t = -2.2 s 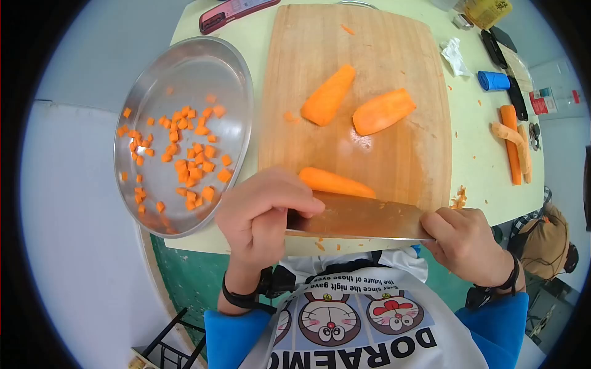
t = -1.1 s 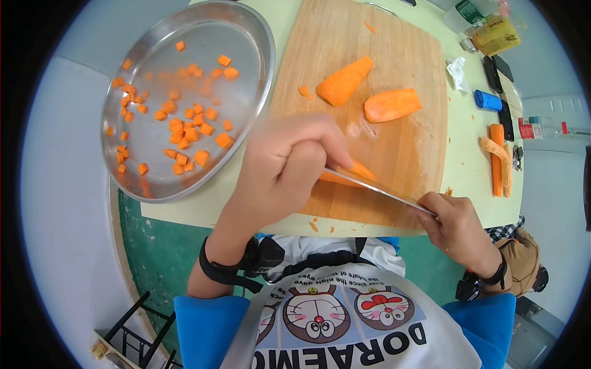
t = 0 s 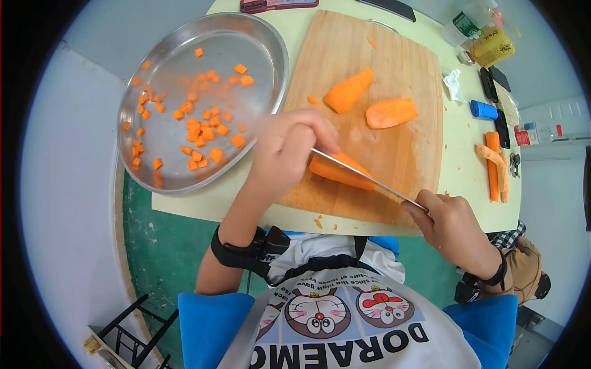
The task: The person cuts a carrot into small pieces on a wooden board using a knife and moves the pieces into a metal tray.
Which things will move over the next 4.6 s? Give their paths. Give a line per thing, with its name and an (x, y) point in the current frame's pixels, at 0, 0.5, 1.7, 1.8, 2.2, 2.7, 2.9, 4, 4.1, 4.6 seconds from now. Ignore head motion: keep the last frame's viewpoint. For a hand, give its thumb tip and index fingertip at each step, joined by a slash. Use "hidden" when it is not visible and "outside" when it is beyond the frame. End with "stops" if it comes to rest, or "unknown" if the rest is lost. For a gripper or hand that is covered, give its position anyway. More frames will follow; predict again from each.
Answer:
steel cleaver: (365, 176) (369, 179) (362, 176) (361, 181) (362, 171) (361, 176) (371, 155) (446, 156) (448, 154) (453, 162)
peeled carrot piece: (341, 171) (341, 171) (341, 171) (341, 171) (341, 171) (341, 171) (341, 171) (351, 160) (353, 152) (362, 175)
long carrot wedge: hidden hidden hidden hidden hidden hidden (374, 175) (343, 139) (343, 134) (343, 134)
left hand: (306, 135)/(324, 151) (311, 135)/(331, 154) (299, 131)/(316, 148) (299, 138)/(317, 156) (302, 127)/(316, 143) (317, 127)/(327, 128) (297, 187)/(282, 170) (349, 168)/(340, 152) (351, 154)/(338, 148) (355, 188)/(355, 168)
right hand: (408, 215)/(426, 214) (407, 207)/(424, 209) (406, 205)/(423, 206) (405, 209)/(423, 209) (404, 196)/(418, 196) (404, 200)/(417, 198) (419, 193)/(427, 195) (471, 204)/(474, 214) (471, 203)/(473, 213) (472, 210)/(473, 217)

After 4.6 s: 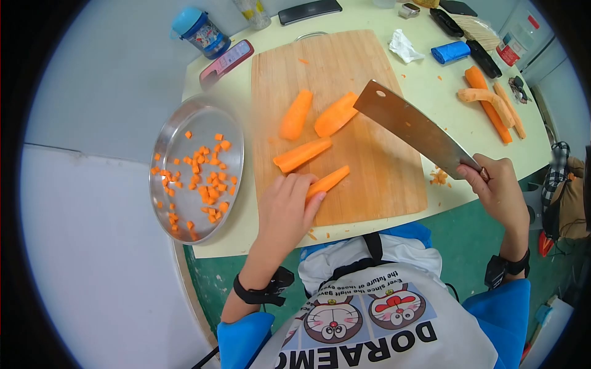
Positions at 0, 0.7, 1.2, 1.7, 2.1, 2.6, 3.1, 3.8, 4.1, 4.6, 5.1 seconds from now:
steel cleaver: (415, 129) (398, 147) (401, 163) (384, 189) (383, 193) (381, 194) (384, 196) (375, 186) (367, 196) stops
peeled carrot piece: (326, 184) (330, 192) (337, 194) (338, 196) (340, 197) (339, 197) (341, 197) (343, 200) (338, 205) (333, 213) (334, 212)
left hand: (322, 197)/(312, 182) (329, 208)/(319, 185) (336, 205)/(328, 184) (340, 204)/(332, 187) (342, 204)/(334, 189) (344, 204)/(339, 182) (344, 204)/(339, 182) (341, 206)/(333, 186) (343, 205)/(332, 194) stops
right hand: (459, 169)/(469, 176) (446, 186)/(459, 191) (449, 197)/(463, 202) (443, 220)/(457, 218) (443, 224)/(455, 219) (444, 226)/(453, 219) (443, 230)/(452, 223) (432, 218)/(448, 212) (431, 231)/(442, 220) (433, 235)/(444, 222) (430, 237)/(441, 225)

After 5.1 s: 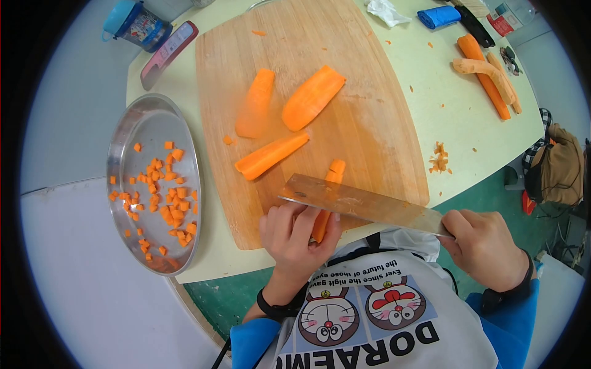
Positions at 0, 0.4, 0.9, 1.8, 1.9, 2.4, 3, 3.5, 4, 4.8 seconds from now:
steel cleaver: (363, 204) (360, 197) (358, 210) (356, 216) (355, 215) (346, 202) (346, 219) (341, 224) (337, 221) (327, 223)
peeled carrot piece: (321, 221) (325, 215) (319, 225) (318, 235) (318, 233) (322, 226) (318, 234) hidden hidden hidden
left hand: (331, 213)/(319, 205) (331, 212)/(319, 199) (330, 212)/(318, 205) (332, 215)/(321, 205) (332, 215)/(321, 205) (329, 212)/(322, 207) (327, 226)/(319, 216) (327, 224)/(317, 213) (329, 227)/(320, 215) (326, 231)/(313, 224)
right hand: (438, 243)/(452, 232) (433, 237)/(448, 225) (438, 242)/(456, 236) (439, 243)/(451, 237) (436, 245)/(449, 238) (428, 235)/(442, 225) (428, 250)/(442, 241) (433, 248)/(441, 245) (431, 244)/(439, 241) (422, 248)/(434, 237)

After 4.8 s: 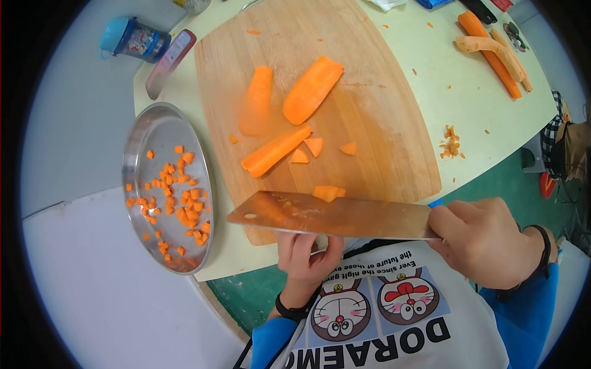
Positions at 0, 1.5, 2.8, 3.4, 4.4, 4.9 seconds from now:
steel cleaver: (332, 216) (320, 210) (318, 228) stops
right hand: (431, 239)/(444, 228) (422, 240)/(420, 226) (422, 247)/(429, 241) (417, 246)/(426, 241) unknown

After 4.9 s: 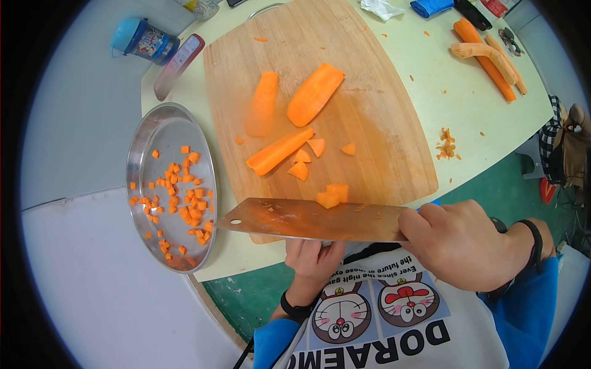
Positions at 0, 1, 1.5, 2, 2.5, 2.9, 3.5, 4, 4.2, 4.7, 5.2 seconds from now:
steel cleaver: (316, 220) (300, 203) (307, 223) (311, 223) (313, 225) (309, 221) (311, 192) (317, 178) (321, 177) (329, 156) (288, 202)
peeled carrot piece: hidden hidden hidden hidden hidden hidden (333, 215) (316, 214) (332, 214) (287, 214) (286, 212)
left hand: (338, 221)/(328, 211) (340, 219)/(329, 218) (339, 224)/(328, 219) (339, 227)/(330, 221) (336, 227)/(330, 222) (340, 226)/(332, 223) (339, 226)/(330, 216) (307, 227)/(302, 212) (323, 225)/(322, 207) (300, 218)/(277, 214) (281, 217)/(274, 217)
right hand: (417, 239)/(423, 232) (392, 230)/(407, 215) (400, 251)/(418, 238) (400, 248)/(416, 239) (409, 240)/(414, 235) (413, 235)/(412, 228) (394, 228)/(422, 222) (409, 221)/(436, 221) (407, 220)/(437, 215) (417, 205)/(439, 208) (362, 236)/(392, 233)

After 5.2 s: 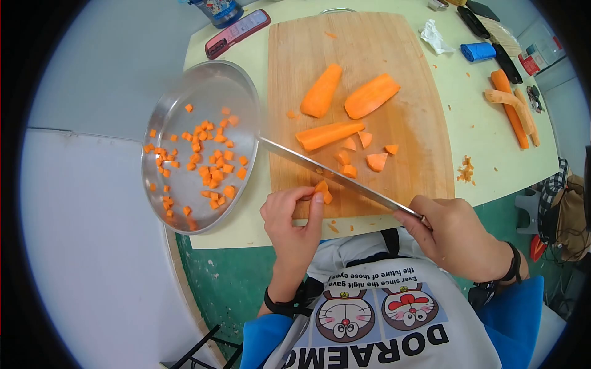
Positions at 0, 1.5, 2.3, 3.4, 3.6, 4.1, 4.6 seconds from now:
steel cleaver: (337, 177) (317, 181) (322, 183) (420, 132) (421, 130) (406, 134) (392, 133)
peeled carrot piece: (322, 191) (321, 192) (323, 193) (321, 193) (323, 195) (324, 188) (299, 188)
left hand: (317, 195)/(310, 192) (321, 198)/(313, 192) (319, 197)/(312, 195) (332, 195)/(318, 182) (341, 196)/(318, 186) (328, 200)/(314, 185) (285, 190)/(309, 189)
right hand: (399, 221)/(422, 224) (374, 226)/(399, 230) (375, 228)/(397, 235) (469, 178)/(480, 181) (467, 177)/(480, 181) (462, 182)/(474, 183) (449, 181)/(462, 183)

